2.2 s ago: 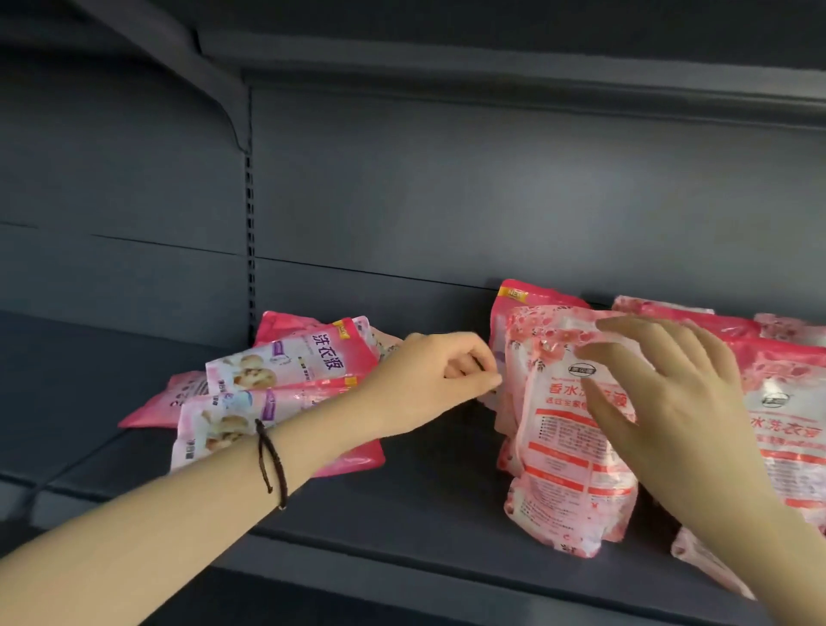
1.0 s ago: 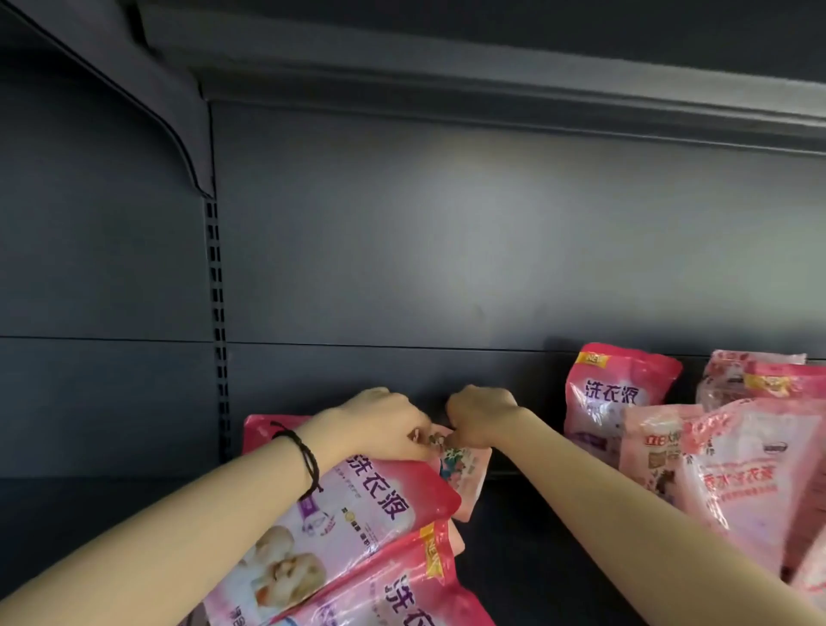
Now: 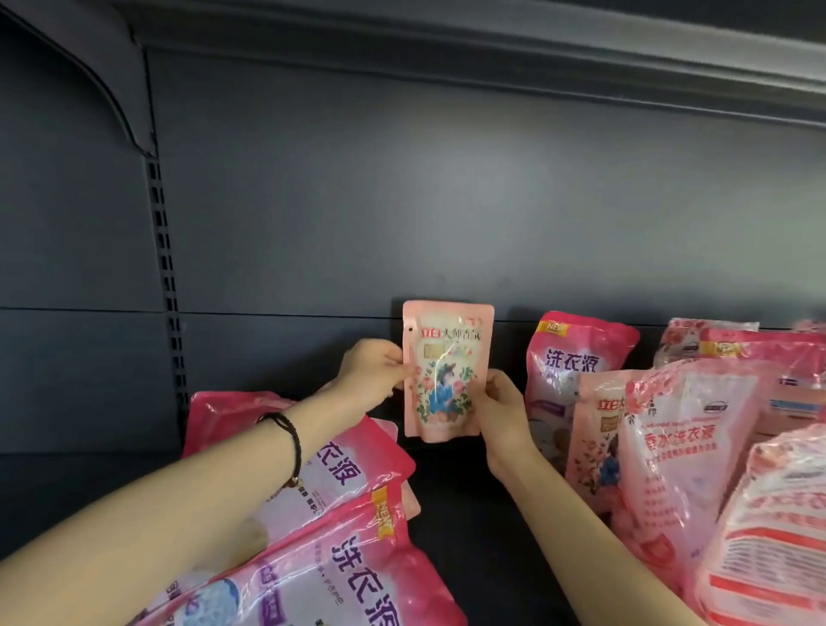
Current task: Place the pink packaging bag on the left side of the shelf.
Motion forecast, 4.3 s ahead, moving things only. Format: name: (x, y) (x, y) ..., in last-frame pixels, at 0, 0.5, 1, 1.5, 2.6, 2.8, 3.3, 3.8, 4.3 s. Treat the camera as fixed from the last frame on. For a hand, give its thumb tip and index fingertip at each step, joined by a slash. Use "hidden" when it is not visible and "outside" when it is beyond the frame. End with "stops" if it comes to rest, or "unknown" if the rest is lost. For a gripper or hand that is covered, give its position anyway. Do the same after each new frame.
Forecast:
small peach floral pouch: (445, 370) (448, 400) (429, 381) stops
bright pink detergent pouch: (310, 497) (310, 497) (310, 497) (264, 478) (447, 389) (473, 415) stops
bright pink detergent pouch: (230, 419) (230, 419) (230, 419) (230, 419) (230, 419) (230, 419) (230, 419) (230, 419) (290, 462)
left hand: (413, 369)/(410, 367) (413, 373)/(401, 378) (305, 424)/(291, 406) (271, 423)/(274, 434) (402, 334)/(400, 336) (435, 372)/(428, 376) (379, 370)/(390, 352) (198, 414)/(200, 405) (206, 433)/(200, 428)
right hand: (471, 381)/(463, 382) (476, 359)/(498, 327) (376, 416)/(387, 397) (395, 410)/(395, 421) (485, 315)/(474, 321) (515, 352)/(513, 352) (481, 327)/(471, 287) (294, 387)/(279, 372) (237, 403)/(244, 397)

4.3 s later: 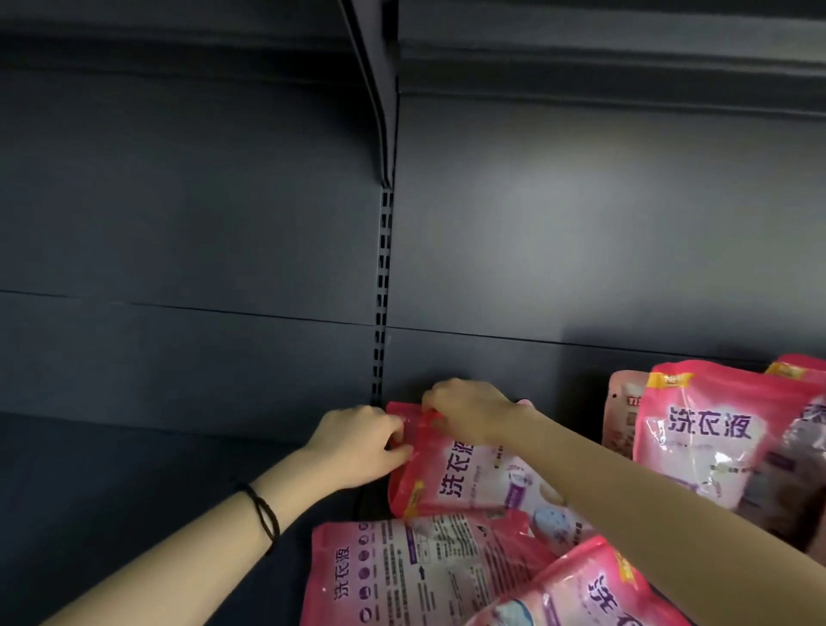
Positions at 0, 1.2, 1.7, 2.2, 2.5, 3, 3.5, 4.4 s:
bright pink detergent pouch: (484, 480) (494, 402) (738, 456) (780, 521) (795, 497) stops
bright pink detergent pouch: (581, 596) (581, 596) (581, 596) (581, 596) (581, 596) (581, 596) outside (748, 596)
left hand: (418, 443)/(403, 437) (466, 379)/(471, 380) (719, 413)/(705, 414) (766, 482)/(754, 470) (669, 569)/(643, 552) (563, 593)/(516, 562) (611, 581)/(549, 576) (685, 519)/(699, 524)
right hand: (431, 415)/(432, 410) (552, 373)/(547, 396) outside outside outside (650, 551)/(582, 536) (605, 527)/(585, 505) (823, 546)/(815, 554)

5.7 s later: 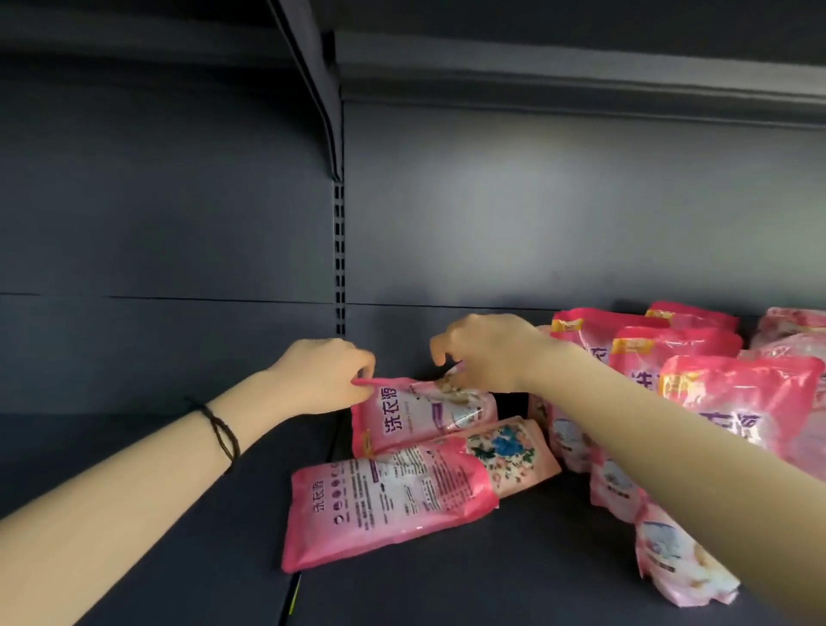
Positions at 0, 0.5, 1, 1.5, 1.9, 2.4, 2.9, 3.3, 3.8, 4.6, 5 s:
bright pink detergent pouch: (419, 413) (413, 417) (407, 362) (335, 377) (328, 340) stops
small peach floral pouch: (506, 456) (506, 456) (506, 456) (506, 456) (506, 456) (506, 456) (484, 479) (433, 398) (428, 428) (367, 421) (349, 409)
left hand: (375, 384)/(368, 379) (365, 395)/(358, 409) (374, 307)/(375, 309) (346, 299)/(346, 300) (414, 348)/(424, 341) (456, 433)/(448, 440) (441, 481)/(428, 490) (396, 404)/(388, 397) (399, 416)/(393, 404) (336, 404)/(332, 391) (341, 345)/(336, 310)
right hand: (450, 368)/(434, 357) (398, 395)/(399, 380) (404, 323)/(408, 331) (363, 340)/(367, 343) (410, 369)/(405, 367) (478, 445)/(484, 428) (457, 442)/(453, 440) (457, 389)/(454, 392) (456, 443)/(444, 419) (411, 399)/(405, 394) (452, 403)/(442, 394)

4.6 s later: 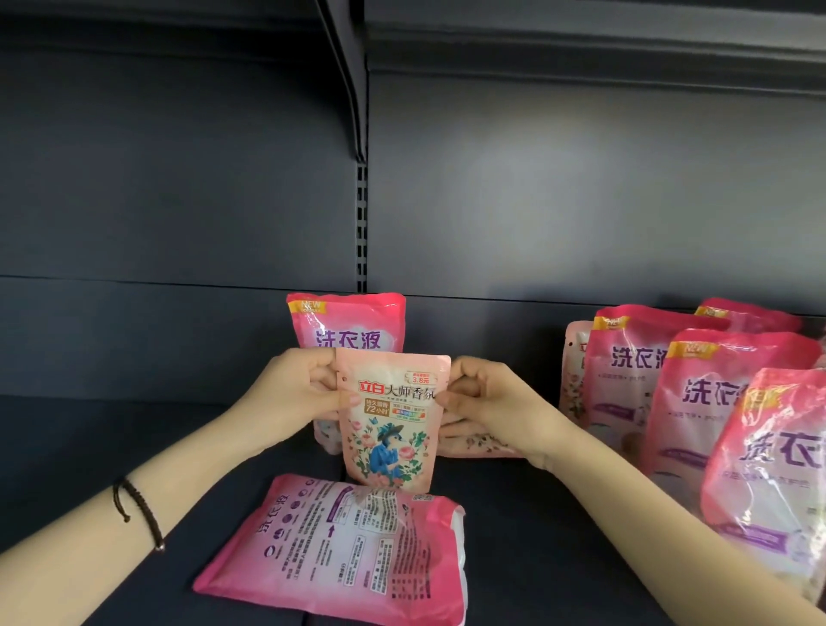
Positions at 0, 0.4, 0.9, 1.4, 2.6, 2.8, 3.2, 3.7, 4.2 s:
small peach floral pouch: (391, 422) (370, 411) stops
small peach floral pouch: (475, 444) (475, 444) (488, 430) (508, 363) (508, 376) stops
bright pink detergent pouch: (342, 549) (342, 549) (342, 549) (342, 549) (342, 549) (342, 549) (342, 549) (342, 549) (316, 557)
left hand: (358, 403)/(354, 389) (366, 342)/(360, 304) (512, 441)/(489, 421) (502, 394)/(499, 425) (479, 355)/(475, 350) (503, 375)/(477, 352) (481, 418)/(494, 406) (269, 540)/(241, 495) (269, 519)/(260, 524)
right hand: (439, 401)/(432, 394) (482, 405)/(470, 394) (505, 423)/(522, 417) (542, 352)/(548, 337) (545, 373)/(538, 375) (524, 386)/(527, 378) (494, 427)/(488, 421) (290, 601)/(319, 525) (305, 552)/(329, 552)

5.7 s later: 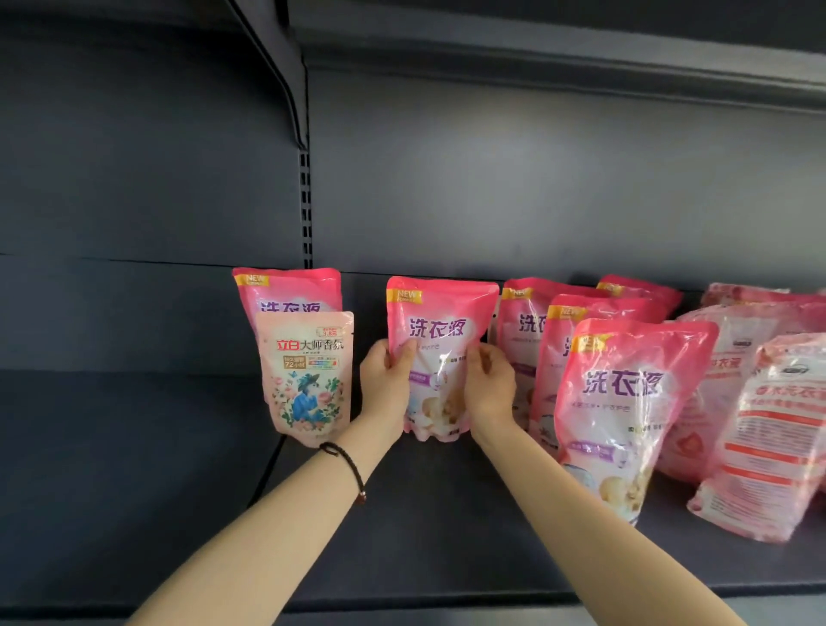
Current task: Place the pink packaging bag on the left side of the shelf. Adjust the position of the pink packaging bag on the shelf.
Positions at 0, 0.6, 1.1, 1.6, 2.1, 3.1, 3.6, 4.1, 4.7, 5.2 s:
left hand: (412, 339)/(413, 349) (393, 390)/(383, 377) (473, 536)/(424, 484) outside outside outside outside outside outside outside
right hand: (476, 343)/(466, 343) (456, 401)/(464, 387) (607, 549)/(595, 481) outside outside outside outside outside outside outside

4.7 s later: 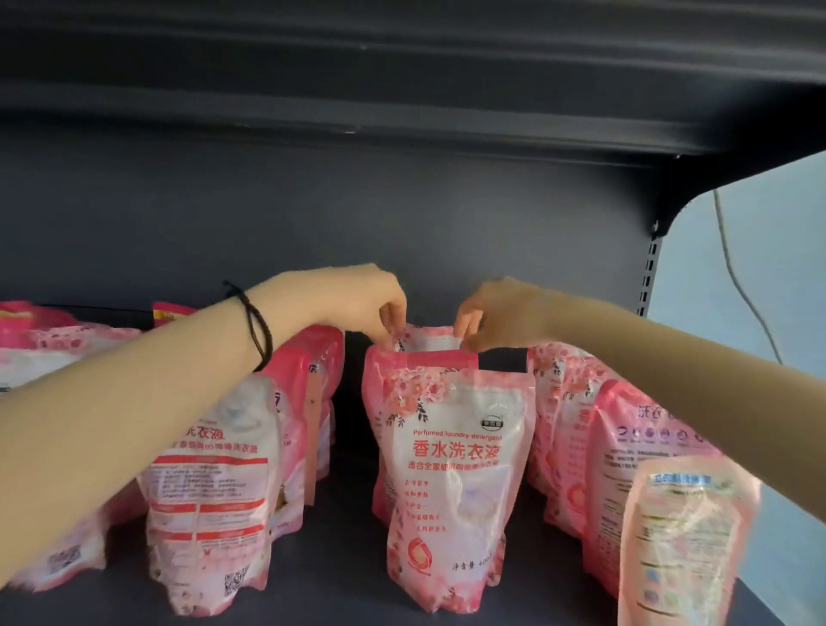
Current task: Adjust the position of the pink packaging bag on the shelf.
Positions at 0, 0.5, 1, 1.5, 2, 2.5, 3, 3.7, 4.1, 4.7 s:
bright pink detergent pouch: (394, 387) (428, 342) (337, 230) outside outside outside (0, 469) (25, 472) stops
pale pink perfumed detergent pouch: (210, 497) (210, 497) (210, 497) (210, 497) (210, 497) (210, 497) (210, 497) (204, 487) (305, 527) (469, 517)
left hand: (395, 349)/(402, 333) (388, 285)/(388, 282) (295, 119)/(300, 115) outside/(29, 121) outside outside outside (169, 374)/(162, 370) (277, 384)/(247, 397) (454, 383)/(455, 391)
right hand: (460, 345)/(454, 344) (469, 283)/(471, 285) (402, 181)/(401, 185) (162, 226)/(156, 234) (11, 398)/outside (66, 414)/(46, 445) (56, 448)/(73, 439) (232, 392)/(250, 370) (357, 396)/(367, 392) (494, 498)/(516, 404)

